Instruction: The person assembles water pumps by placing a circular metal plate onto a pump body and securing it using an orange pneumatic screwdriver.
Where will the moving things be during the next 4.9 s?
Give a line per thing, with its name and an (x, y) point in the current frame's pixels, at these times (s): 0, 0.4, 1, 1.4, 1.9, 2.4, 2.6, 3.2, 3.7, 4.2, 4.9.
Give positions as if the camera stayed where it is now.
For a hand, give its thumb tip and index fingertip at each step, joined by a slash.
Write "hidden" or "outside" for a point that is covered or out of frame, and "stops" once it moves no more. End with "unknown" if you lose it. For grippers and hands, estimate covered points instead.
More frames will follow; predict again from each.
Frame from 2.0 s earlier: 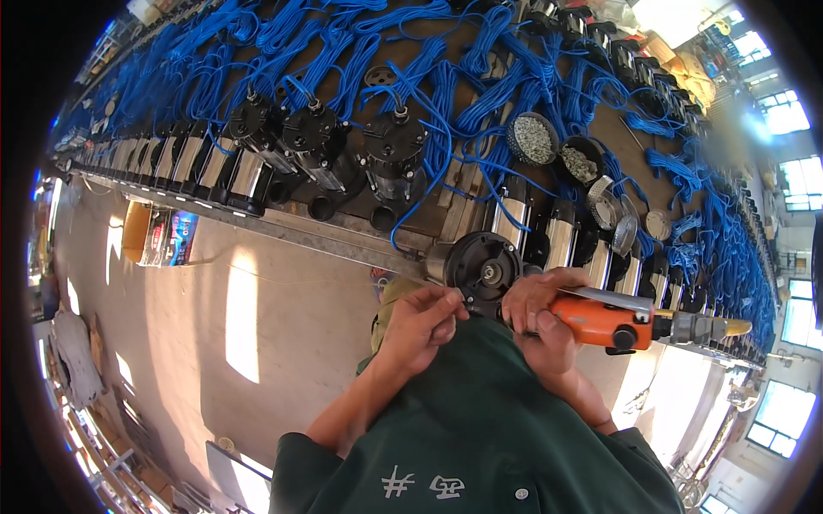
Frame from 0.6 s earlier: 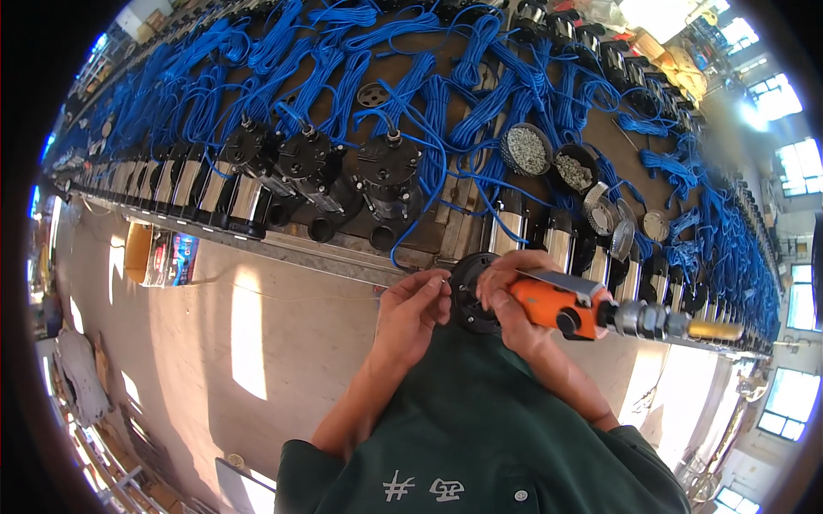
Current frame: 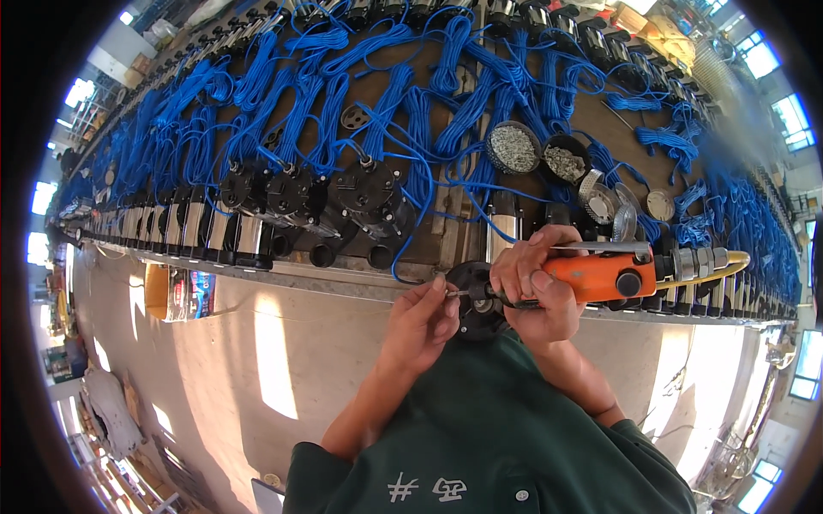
orange pneumatic screwdriver: (599, 276) (612, 314) (608, 297) (570, 284) (553, 280) (625, 297) (640, 301) (608, 332) (579, 331) (655, 345) (590, 370)
left hand: (436, 281)/(452, 291) (453, 259)/(468, 279) (467, 253)/(474, 267) (442, 244)/(451, 251) (425, 246)/(432, 247) (459, 261)/(463, 267) (476, 265)/(476, 272) (508, 315)/(514, 299) (450, 261)/(459, 260) (497, 307)/(502, 306) (492, 349)/(495, 330)
right hand: (542, 277)/(542, 241) (551, 291)/(575, 265) (553, 281)/(559, 251) (513, 272)/(526, 247) (497, 269)/(506, 251) (572, 282)/(578, 244) (595, 291)/(595, 253) (569, 309)/(586, 296) (537, 309)/(543, 296) (620, 339)/(624, 303) (545, 354)/(562, 335)

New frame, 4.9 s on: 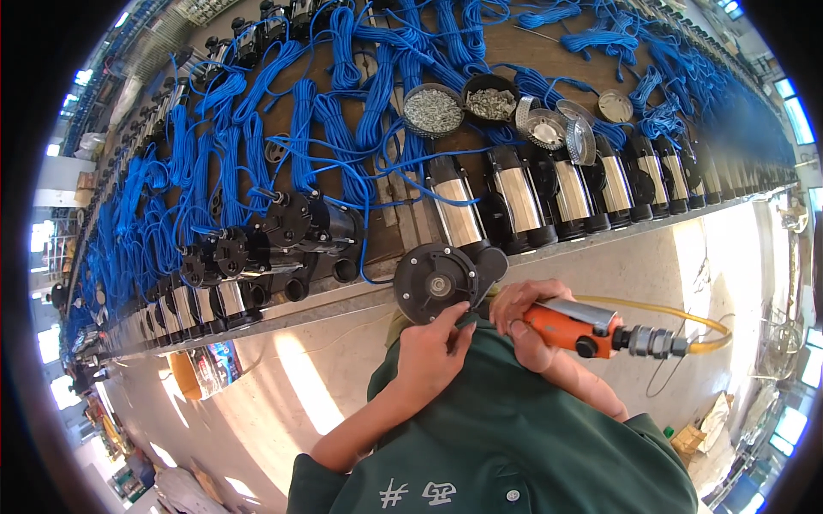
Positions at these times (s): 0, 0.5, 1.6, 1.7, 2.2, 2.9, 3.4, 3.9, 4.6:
orange pneumatic screwdriver: (568, 326) (547, 335) (635, 315) (630, 322) (647, 277) (611, 273) (618, 280) (631, 329) (639, 307)
circular slotted metal plate: (541, 125) (541, 125) (540, 130) (543, 134) (436, 291) (443, 288) stops
left hand: (469, 327)/(465, 307) (459, 328)/(450, 322) (526, 122)/(528, 112) (532, 131)/(531, 124) (417, 303)/(390, 282) (467, 314)/(429, 262) (432, 195)/(402, 165) (481, 111)/(482, 107) (475, 82)/(475, 93)
right hand: (514, 323)/(522, 299) (498, 332)/(495, 308) (591, 299)/(605, 282) (591, 301)/(603, 294) (614, 271)/(615, 247) (571, 272)/(571, 249) (582, 274)/(582, 255) (609, 315)/(608, 301) (619, 294)/(617, 279)

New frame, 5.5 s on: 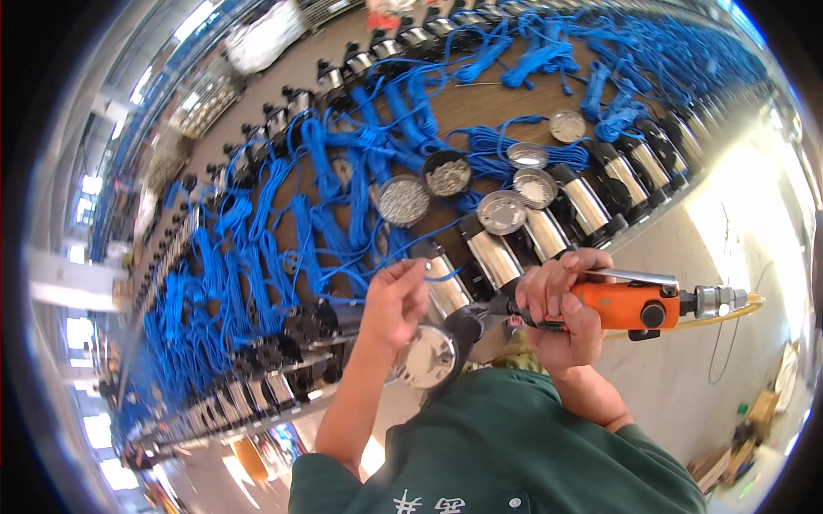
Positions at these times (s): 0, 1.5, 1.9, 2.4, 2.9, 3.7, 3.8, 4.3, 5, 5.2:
orange pneumatic screwdriver: (620, 306) (462, 303) (435, 310) (442, 309) (446, 310) (445, 305) (444, 305) (442, 301) (436, 310) (450, 318)
steel and black water pump: (437, 347) (426, 353) (431, 353) (430, 352) (430, 353) (429, 353) (426, 353) (431, 355) (422, 355) (428, 350)
left hand: (419, 261)/(422, 267) (440, 382)/(382, 338) (449, 380)/(394, 341) (446, 383)/(394, 338) (440, 383)/(395, 339) (445, 380)/(396, 341) (450, 381)/(394, 339) (452, 381)/(399, 339) (425, 372)/(388, 349) (370, 371)/(373, 367)
right hand: (572, 302)/(575, 261) (412, 321)/(408, 298) (393, 335)/(384, 315) (396, 333)/(387, 311) (398, 332)/(390, 309) (395, 331)/(389, 309) (394, 330)/(388, 310) (399, 324)/(388, 304) (391, 331)/(385, 313) (401, 335)/(395, 313)

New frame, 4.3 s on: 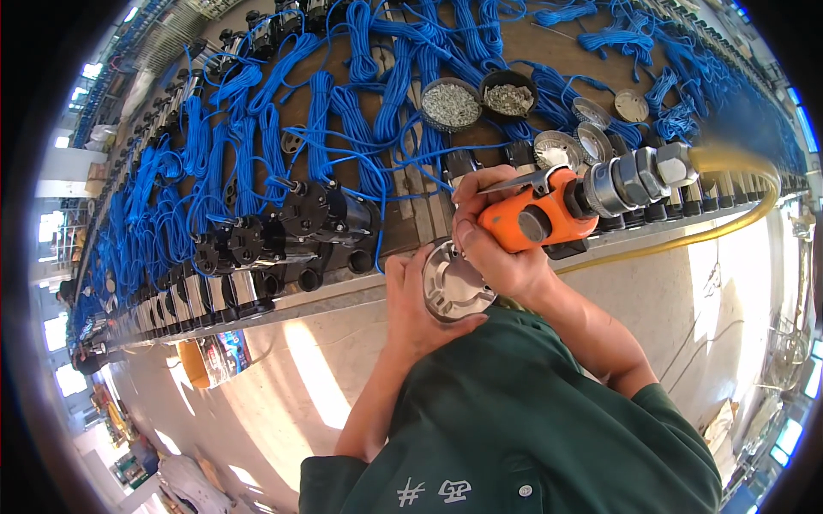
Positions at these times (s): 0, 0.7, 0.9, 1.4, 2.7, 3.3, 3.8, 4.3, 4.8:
orange pneumatic screwdriver: (535, 213) (524, 223) (542, 238) (583, 249) (531, 328) (574, 284) (613, 281) (589, 311) (685, 213)
steel and black water pump: (457, 279) (447, 276) (455, 272) (455, 272) (455, 272) (455, 272) (455, 272) (485, 270) (466, 271)
circular slotted metal plate: (459, 281) (454, 279) (461, 278) (461, 278) (461, 278) (461, 278) (461, 278) (478, 278) (463, 274)
left hand: (478, 315)/(433, 249) (454, 297)/(412, 259) (369, 282)/(374, 277) (405, 281)/(412, 273) (368, 275)/(374, 262) (417, 275)/(431, 263) (461, 280)/(471, 275) (487, 298)/(477, 236) (485, 306)/(486, 245)
right hand: (465, 227)/(463, 197) (451, 233)/(453, 208) (465, 242)/(468, 210) (493, 252)/(493, 205) (476, 326)/(470, 312) (510, 295)/(506, 249) (547, 293)/(548, 254) (526, 303)/(531, 285) (660, 196)/(653, 175)

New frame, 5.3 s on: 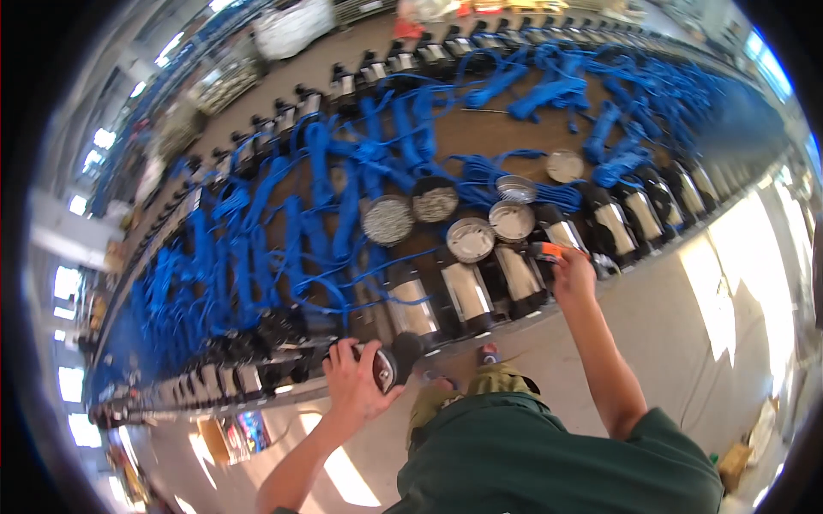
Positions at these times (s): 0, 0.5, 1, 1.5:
steel and black water pump: (383, 362) (394, 327) (405, 299) (418, 296)
circular slotted metal plate: (375, 368) (344, 395) hidden hidden
left hand: (402, 386)/(379, 344) (376, 424)/(349, 398) (395, 352)/(403, 361) (397, 336)/(400, 343)
right hand: (562, 254)/(559, 251) (375, 315)/(374, 307) (365, 338)/(359, 298) (382, 334)/(370, 285)

